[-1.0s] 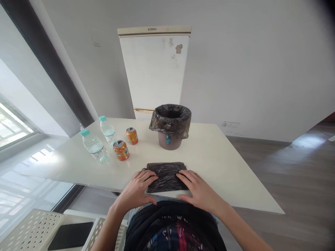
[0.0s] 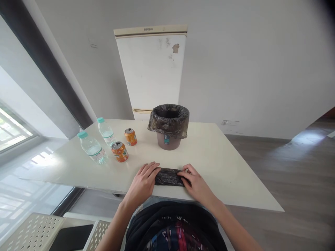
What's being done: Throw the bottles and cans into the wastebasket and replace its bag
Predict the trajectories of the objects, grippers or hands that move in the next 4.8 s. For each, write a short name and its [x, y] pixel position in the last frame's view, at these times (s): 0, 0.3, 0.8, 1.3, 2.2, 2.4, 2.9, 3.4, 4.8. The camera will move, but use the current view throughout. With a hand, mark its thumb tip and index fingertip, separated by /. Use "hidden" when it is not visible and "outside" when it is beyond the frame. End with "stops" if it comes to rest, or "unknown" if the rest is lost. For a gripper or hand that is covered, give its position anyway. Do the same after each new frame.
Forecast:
folded black trash bag: [167, 177] [168, 177] [164, 178] [163, 177] [168, 190] [168, 191] [170, 168] stops
left hand: [153, 176]/[162, 170] [162, 181]/[167, 171] [156, 182]/[161, 173] [146, 178]/[153, 170] [154, 193]/[170, 186] [156, 192]/[170, 186] [166, 172]/[165, 170] [162, 170]/[161, 161] [159, 171]/[164, 164]
right hand: [184, 177]/[177, 176] [181, 177]/[171, 171] [171, 185]/[166, 171] [179, 184]/[175, 170] [180, 197]/[171, 188] [181, 189]/[167, 182] [173, 181]/[172, 168] [176, 170]/[175, 161] [174, 171]/[169, 164]

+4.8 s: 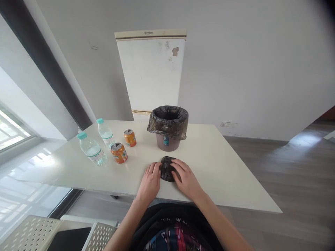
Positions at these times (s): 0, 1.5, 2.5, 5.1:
folded black trash bag: [167, 169] [224, 156] stops
clear bottle with teal cap: [92, 150] [92, 150] [92, 150] [99, 80]
left hand: [158, 172]/[164, 165] [157, 175]/[162, 173] [158, 175]/[162, 170] [153, 170]/[155, 162]
right hand: [174, 172]/[168, 165] [194, 174]/[195, 179] [193, 173]/[194, 179] [102, 58]/[113, 64]

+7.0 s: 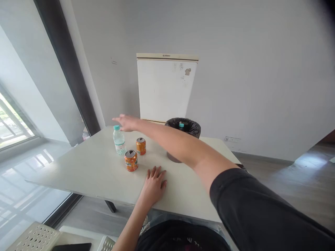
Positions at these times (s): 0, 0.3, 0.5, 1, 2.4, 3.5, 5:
clear bottle with teal cap: [119, 141] [121, 131] [122, 123] [191, 110] [188, 129] [180, 127] [192, 130]
orange soda can: [131, 160] [131, 160] [131, 160] [131, 160] [131, 160] [131, 160] [177, 111]

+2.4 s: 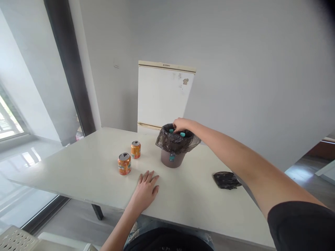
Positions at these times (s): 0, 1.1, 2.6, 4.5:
clear bottle with teal cap: [182, 135] [175, 133] [186, 137] [186, 137]
orange soda can: [124, 164] [124, 164] [172, 117] hidden
right hand: [176, 135]/[176, 132] [170, 127]/[169, 124] [175, 118]/[171, 111] [128, 152]/[131, 145]

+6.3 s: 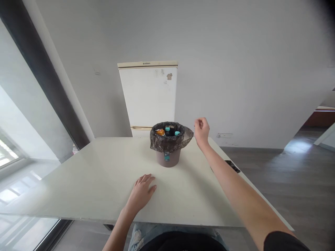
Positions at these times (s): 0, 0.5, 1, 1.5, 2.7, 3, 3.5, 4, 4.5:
black bin liner: [169, 139] [169, 139] [168, 125] [166, 120] [165, 122] [168, 118] [173, 119] [170, 123] [167, 122]
left hand: [153, 185]/[155, 178] [149, 141]/[148, 143] [131, 115]/[133, 118] [138, 115]/[137, 116] [143, 111]/[142, 114] [143, 110]/[150, 113] [166, 117]/[166, 117] [174, 125]/[175, 125] [162, 120]/[163, 120]
right hand: [196, 120]/[196, 124] [189, 128]/[192, 133] [204, 111]/[203, 115] [198, 108]/[200, 120] [183, 124]/[175, 122] [188, 111]/[185, 118] [183, 109]/[181, 118] [173, 129]/[170, 122] [173, 121]/[177, 121]

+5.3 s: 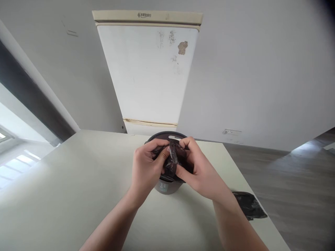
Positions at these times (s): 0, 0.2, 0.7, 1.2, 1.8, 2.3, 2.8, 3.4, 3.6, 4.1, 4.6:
black bin liner: [173, 160] [170, 159] [165, 157] [165, 158] [169, 159] [167, 156] [172, 152] [170, 153] [169, 153] [170, 158] [168, 157]
left hand: [172, 146]/[171, 148] [167, 144]/[166, 146] [160, 139]/[161, 142] [159, 148]/[162, 144] [163, 147]/[166, 151] [156, 139]/[160, 140] [157, 138]/[164, 146] [169, 144]/[172, 152] [162, 142]/[163, 142] [167, 145]/[163, 160] [157, 139]/[162, 140]
right hand: [172, 165]/[179, 155] [172, 164]/[180, 152] [177, 155]/[169, 157] [173, 159]/[167, 161] [178, 150]/[175, 158] [176, 162]/[174, 163] [194, 138]/[196, 137] [168, 155]/[170, 161] [169, 161]/[173, 160] [176, 157]/[168, 144] [185, 154]/[186, 164]

